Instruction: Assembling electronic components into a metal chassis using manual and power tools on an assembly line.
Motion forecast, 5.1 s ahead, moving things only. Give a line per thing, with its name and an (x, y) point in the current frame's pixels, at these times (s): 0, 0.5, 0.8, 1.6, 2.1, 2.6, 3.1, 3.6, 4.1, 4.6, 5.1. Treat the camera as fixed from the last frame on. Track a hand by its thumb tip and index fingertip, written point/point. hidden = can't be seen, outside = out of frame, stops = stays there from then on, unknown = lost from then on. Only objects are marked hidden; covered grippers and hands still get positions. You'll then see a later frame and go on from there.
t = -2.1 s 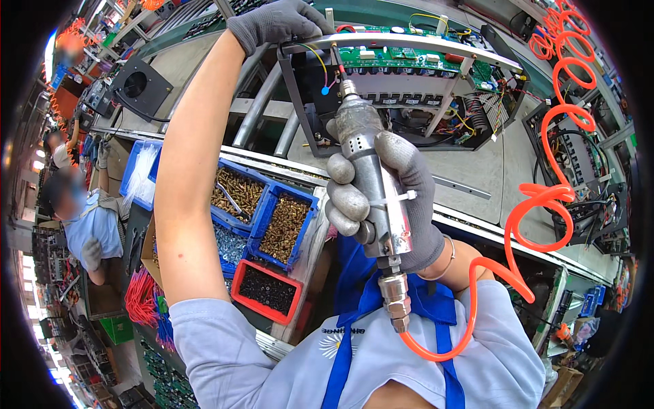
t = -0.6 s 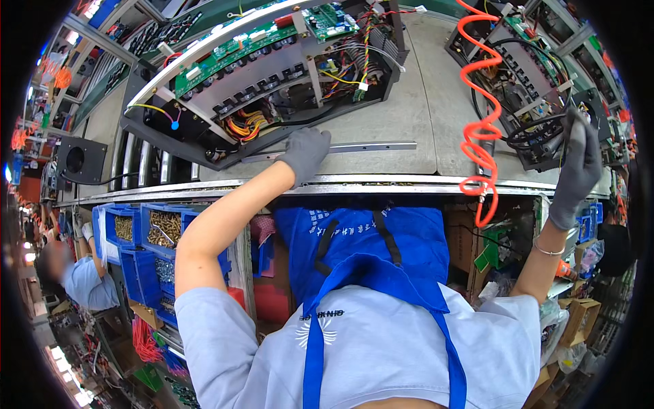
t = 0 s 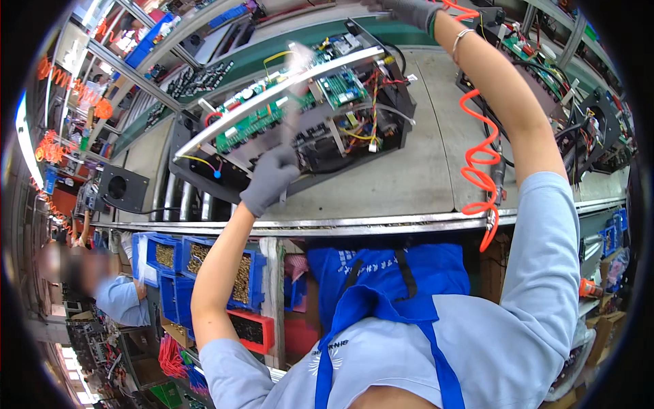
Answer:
long silver metal bar: (288, 133) (232, 141) (240, 110) (253, 50) (220, 189) (219, 212) (330, 204) (362, 177) (355, 188) (345, 203) (345, 203)
black metal chassis with circuit boards: (294, 115) (291, 127) (313, 106) (299, 119) (296, 115) (308, 119) (296, 127) stops
thick black power cable: hidden hidden hidden (324, 153) (324, 153) (324, 153) (341, 177) (345, 234) (325, 233) stops
twisted red and black wire: hidden hidden hidden (374, 136) (374, 136) (374, 136) (374, 136) (374, 136) (383, 181) (403, 186) (305, 174)
left hand: (296, 174)/(293, 171) (222, 106)/(227, 119) (240, 68)/(236, 77) (273, 51)/(265, 44) (227, 199)/(222, 155) (209, 199)/(220, 177) (351, 205)/(347, 192) (376, 159)/(370, 152) (351, 204)/(352, 195) (346, 204)/(343, 188) (303, 199)/(306, 188)
right hand: outside/(351, 1) (332, 23)/(331, 31) (378, 23)/(375, 30) (232, 221)/(223, 171) (382, 62)/(382, 60) (393, 96)/(398, 92) (361, 176)/(367, 175) (365, 223)/(361, 213) (407, 138)/(395, 137) (475, 208)/(482, 146) (308, 170)/(299, 163)

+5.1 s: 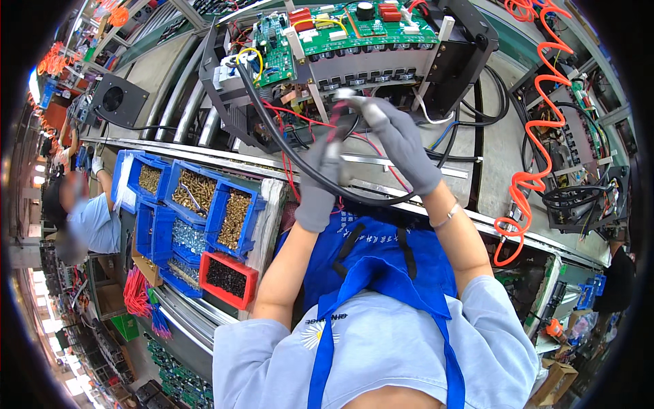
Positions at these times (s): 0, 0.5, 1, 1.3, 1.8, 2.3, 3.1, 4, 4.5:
twisted red and black wire: (336, 121) (307, 144) (335, 144) (329, 143) (440, 115) (359, 95) (437, 65) (438, 68) (432, 71)
left hand: (341, 147)/(342, 136) (303, 152)/(300, 132) (303, 121)/(310, 111) (308, 120)/(305, 110) (275, 158)/(276, 140) (356, 90)/(356, 88) (335, 31)/(313, 20) (330, 33)/(306, 26) (328, 35)/(303, 26)
right hand: (360, 117)/(348, 107) (323, 153)/(319, 147) (328, 96)/(324, 105) (353, 94)/(350, 98) (566, 158)/(563, 145) (366, 111)/(363, 90) (427, 12)/(423, 4) (422, 17)/(434, 16) (419, 16)/(431, 15)

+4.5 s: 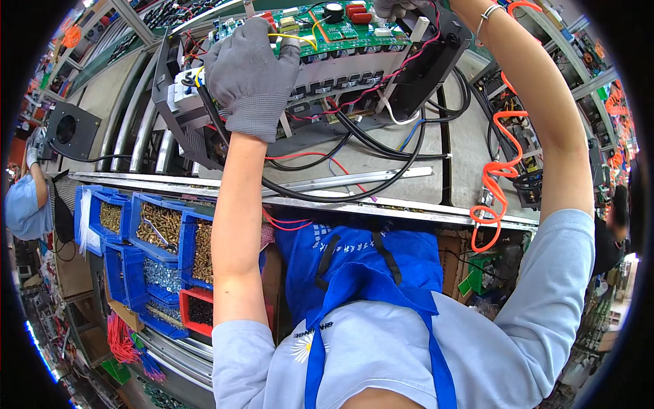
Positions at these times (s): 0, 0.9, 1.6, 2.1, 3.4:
twisted red and black wire: (396, 72) (402, 77) (415, 87) (377, 96) (333, 114)
black sleeved cable with white connector: (378, 147) (378, 147) (378, 147) (378, 147) (416, 154)
left hand: (292, 40)/(265, 31) (294, 43)/(268, 34) (346, 89)/(319, 59) (347, 136)/(354, 126) (412, 190)/(399, 173)
right hand: (387, 16)/(399, 15) (390, 17)/(397, 12) (413, 139)/(406, 131) (378, 144)/(375, 110) (405, 118)/(386, 117)

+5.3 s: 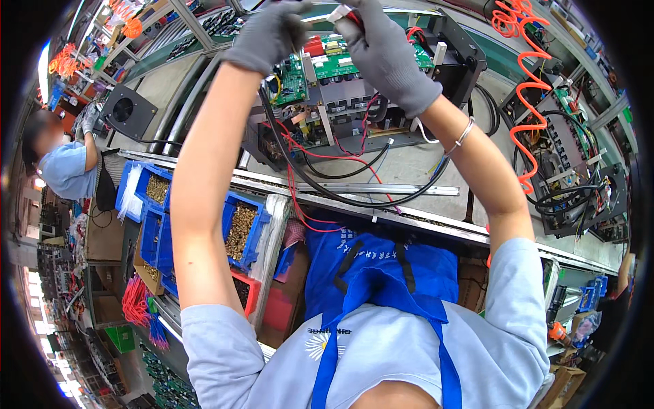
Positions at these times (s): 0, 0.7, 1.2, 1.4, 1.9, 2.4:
black sleeved cable with white connector: (354, 20) (365, 70) (368, 75) (367, 77) (375, 83) (374, 94)
yellow ground wire: hidden (272, 24) (262, 31) (266, 31) (279, 36) hidden
left hand: (301, 14)/(314, 18) (285, 22)/(286, 23) (268, 20)/(270, 26) (272, 20)/(263, 27) (282, 26)/(273, 31) (277, 22)/(271, 33)
right hand: (345, 23)/outside (324, 41)/(333, 35) (332, 47)/(335, 40) (331, 49)/(333, 45) (341, 55)/(338, 50) (339, 57)/(340, 53)

